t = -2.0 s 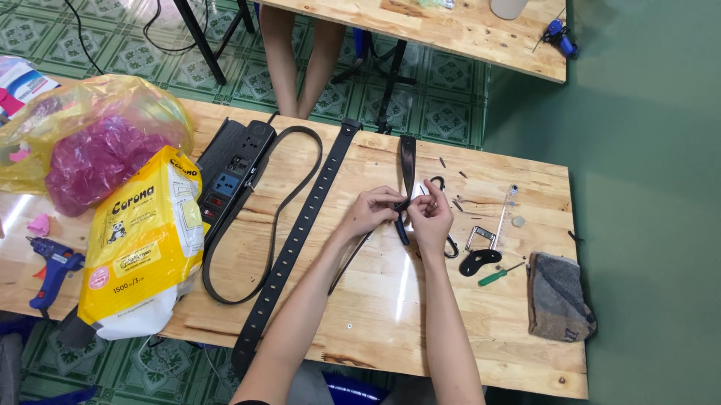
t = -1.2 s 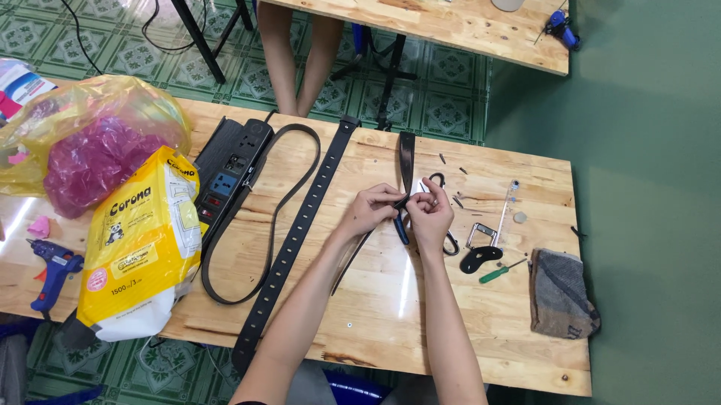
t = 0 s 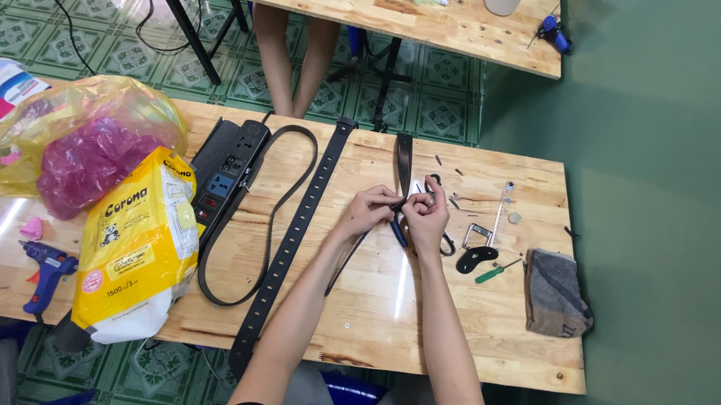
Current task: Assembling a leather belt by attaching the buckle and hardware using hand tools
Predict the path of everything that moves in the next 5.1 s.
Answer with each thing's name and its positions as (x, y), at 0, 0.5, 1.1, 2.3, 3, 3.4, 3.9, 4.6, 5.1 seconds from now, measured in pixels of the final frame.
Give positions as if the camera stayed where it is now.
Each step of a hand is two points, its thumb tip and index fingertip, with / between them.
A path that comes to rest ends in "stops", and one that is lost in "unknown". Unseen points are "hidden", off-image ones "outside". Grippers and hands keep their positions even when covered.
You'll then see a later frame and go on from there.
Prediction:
black leather belt strap with tapered tip: (398, 205) (397, 205) (396, 206) (379, 200) (384, 199) (386, 199) (388, 203) stops
left hand: (392, 214)/(402, 197) (392, 216)/(403, 197) (390, 213)/(402, 199) (381, 200)/(392, 184) (384, 199)/(395, 183) (388, 188)/(393, 183) (393, 195)/(394, 190) (398, 196)/(395, 189) (391, 190)/(393, 186)
right hand: (407, 203)/(429, 177) (409, 203)/(427, 178) (408, 205)/(422, 180) (400, 204)/(405, 186) (393, 208)/(397, 189) (394, 206)/(397, 189) (395, 199)/(396, 195) (398, 203)/(399, 197) (393, 206)/(396, 192)

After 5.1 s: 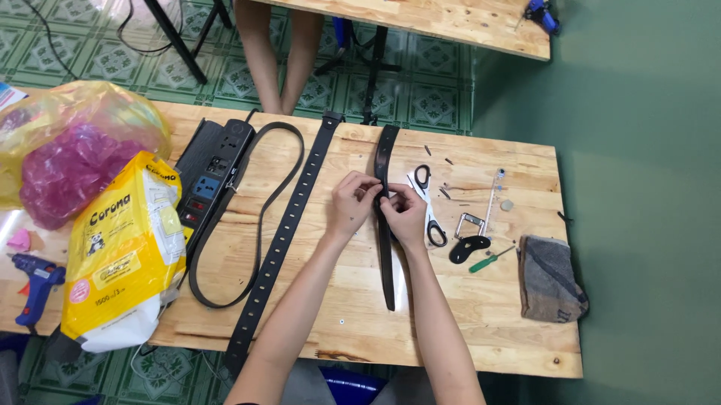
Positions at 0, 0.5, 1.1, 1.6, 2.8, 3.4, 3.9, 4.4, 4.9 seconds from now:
left hand: (379, 183)/(380, 179) (380, 189)/(376, 190) (367, 177)/(365, 177) (373, 179)/(370, 173) (378, 188)/(377, 167) (375, 183)/(371, 168) (374, 186)/(371, 173) stops
right hand: (383, 199)/(385, 185) (385, 199)/(385, 186) (387, 198)/(389, 181) (391, 190)/(399, 172) (382, 198)/(390, 171) (381, 193)/(381, 176) (376, 191)/(372, 183) (378, 192)/(376, 187) (382, 191)/(379, 188)

